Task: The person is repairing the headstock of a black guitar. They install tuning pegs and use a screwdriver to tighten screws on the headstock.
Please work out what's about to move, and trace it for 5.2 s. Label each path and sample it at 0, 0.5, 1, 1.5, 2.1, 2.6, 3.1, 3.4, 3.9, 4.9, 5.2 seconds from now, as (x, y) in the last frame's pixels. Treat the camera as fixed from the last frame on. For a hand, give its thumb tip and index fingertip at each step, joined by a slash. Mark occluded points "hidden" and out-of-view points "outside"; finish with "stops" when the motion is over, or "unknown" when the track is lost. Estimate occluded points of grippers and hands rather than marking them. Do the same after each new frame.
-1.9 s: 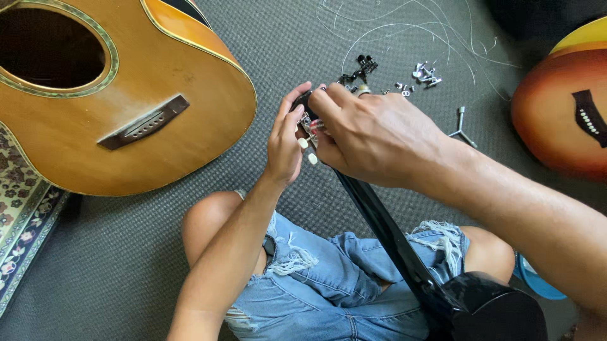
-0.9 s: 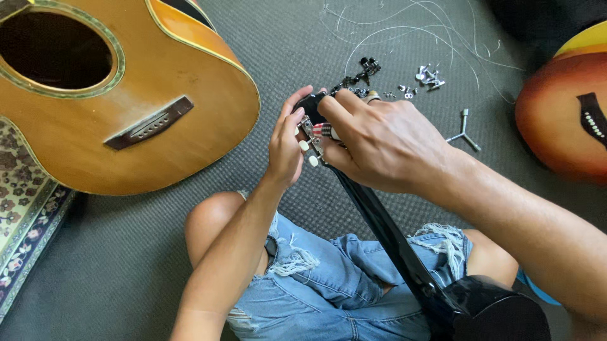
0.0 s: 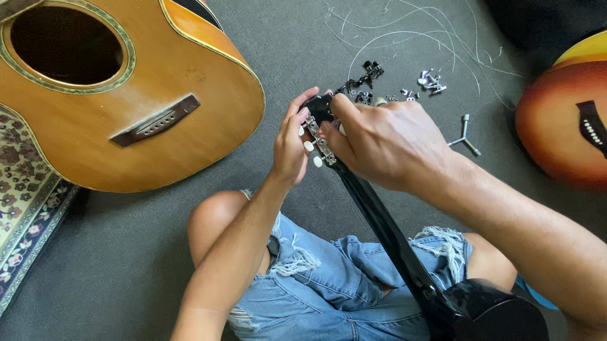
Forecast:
red, white and blue screwdriver: (340, 128) (329, 134) (339, 128) (332, 132) (331, 130) (327, 130) (328, 133) (342, 130) (332, 136) (332, 132) (329, 131)
left hand: (306, 110)/(318, 89) (297, 106)/(318, 89) (295, 104)/(315, 88) (293, 106)/(315, 90) (295, 106)/(317, 89) (294, 106)/(316, 89) (294, 106)/(315, 90) (294, 106)/(317, 90) (295, 108)/(316, 90) stops
right hand: (325, 128)/(350, 123) (327, 144)/(336, 130) (325, 135)/(355, 123) (334, 138)/(343, 117) (316, 135)/(345, 128) (321, 138)/(317, 102) (323, 136)/(330, 121) (341, 143)/(345, 108) (329, 137)/(338, 126) (329, 139)/(334, 109) (326, 129)/(344, 119)

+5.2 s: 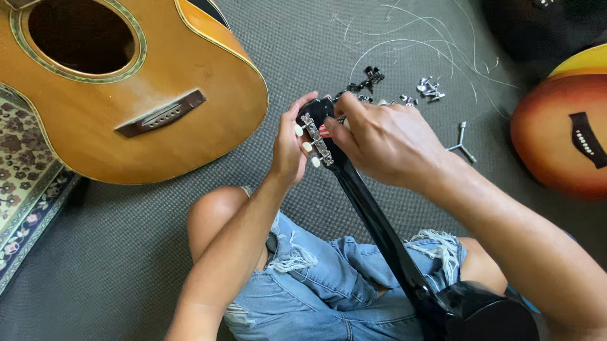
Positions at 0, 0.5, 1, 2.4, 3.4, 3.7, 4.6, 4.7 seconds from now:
red, white and blue screwdriver: (332, 128) (332, 127) (333, 129) (331, 127) (334, 127) (336, 132) (347, 132) (343, 137)
right hand: (329, 126)/(346, 117) (327, 133)/(331, 111) (322, 132)/(338, 122) (329, 131)/(340, 118) (321, 133)/(344, 124) (327, 141)/(341, 129) (339, 143)/(347, 121) (335, 147)/(341, 131)

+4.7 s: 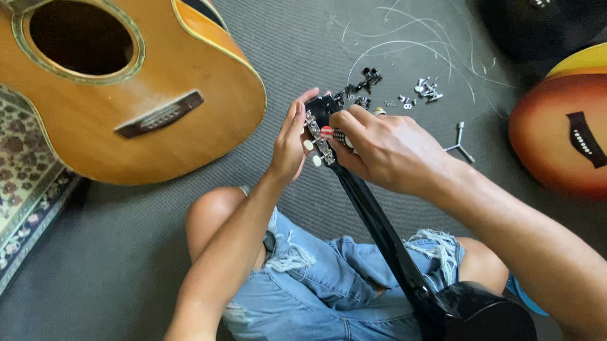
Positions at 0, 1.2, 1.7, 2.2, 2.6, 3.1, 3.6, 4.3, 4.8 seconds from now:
red, white and blue screwdriver: (338, 135) (335, 133) (334, 131) (328, 132) (334, 128) (333, 136) (335, 130) (339, 130) (375, 134)
left hand: (299, 104)/(318, 89) (290, 105)/(314, 92) (289, 102)/(315, 89) (288, 103)/(314, 88) (288, 103)/(316, 89) (288, 103)/(315, 89) (283, 105)/(312, 91) (282, 102)/(312, 91) (293, 104)/(316, 92)
right hand: (330, 146)/(336, 130) (322, 140)/(348, 128) (323, 137)/(340, 126) (325, 139)/(338, 125) (332, 139)/(331, 108) (323, 151)/(334, 115) (318, 136)/(342, 123) (326, 138)/(342, 120) (383, 135)/(391, 122)

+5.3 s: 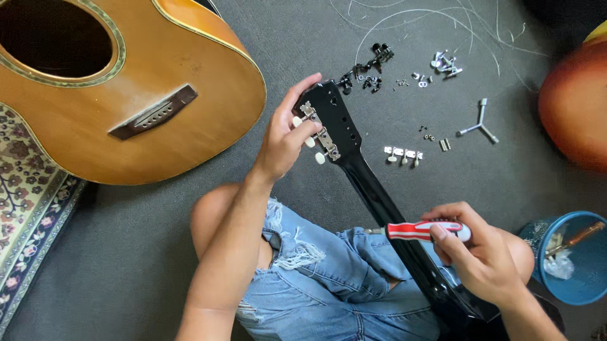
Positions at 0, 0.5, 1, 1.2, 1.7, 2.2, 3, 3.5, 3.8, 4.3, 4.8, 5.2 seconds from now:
black guitar: (402, 237) (413, 235) (413, 232) (412, 232) (418, 230) (420, 231) (426, 235) (430, 240) (423, 234) (419, 214) (421, 219) (417, 234)
red, white and blue screwdriver: (419, 231) (413, 247) (405, 251) (405, 250) (407, 248) (409, 246) (439, 210) (505, 147) (433, 102) (417, 84) (423, 83) (420, 98)
left hand: (317, 124)/(321, 76) (320, 123)/(325, 72) (322, 123)/(323, 74) (322, 123)/(326, 74) (338, 128)/(327, 70) (342, 133)/(325, 69) (337, 135)/(327, 70) (336, 133)/(329, 73) (331, 132)/(326, 76) (336, 125)/(330, 71) (338, 127)/(333, 73) (334, 130)/(330, 70)
right hand: (438, 229)/(427, 221) (432, 243)/(419, 240) (419, 248)/(409, 242) (417, 248)/(408, 244) (419, 246)/(410, 241) (421, 244)/(412, 238) (451, 225)/(440, 202) (488, 170)/(491, 147) (421, 114)/(426, 114) (409, 91)/(412, 88) (412, 87)/(416, 87) (398, 109)/(400, 102)

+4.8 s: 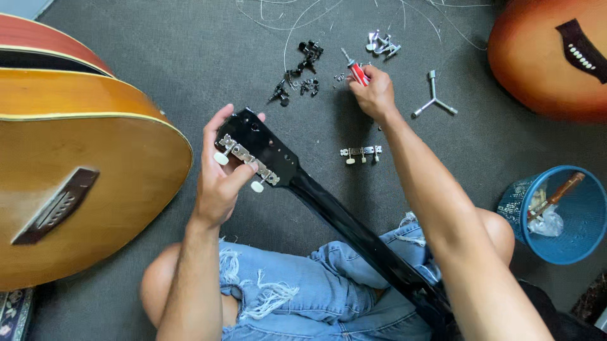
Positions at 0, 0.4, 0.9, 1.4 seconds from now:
black guitar: (368, 246) (365, 266) (345, 284) (332, 287)
red, white and blue screwdriver: (358, 73) (342, 107) (281, 173) (272, 172)
left hand: (257, 168)/(234, 110) (252, 174)/(225, 111) (241, 186)/(208, 119) (238, 192)/(199, 119)
right hand: (348, 80)/(354, 78) (323, 123)/(324, 116) (270, 183)/(269, 172) (265, 187)/(266, 172)

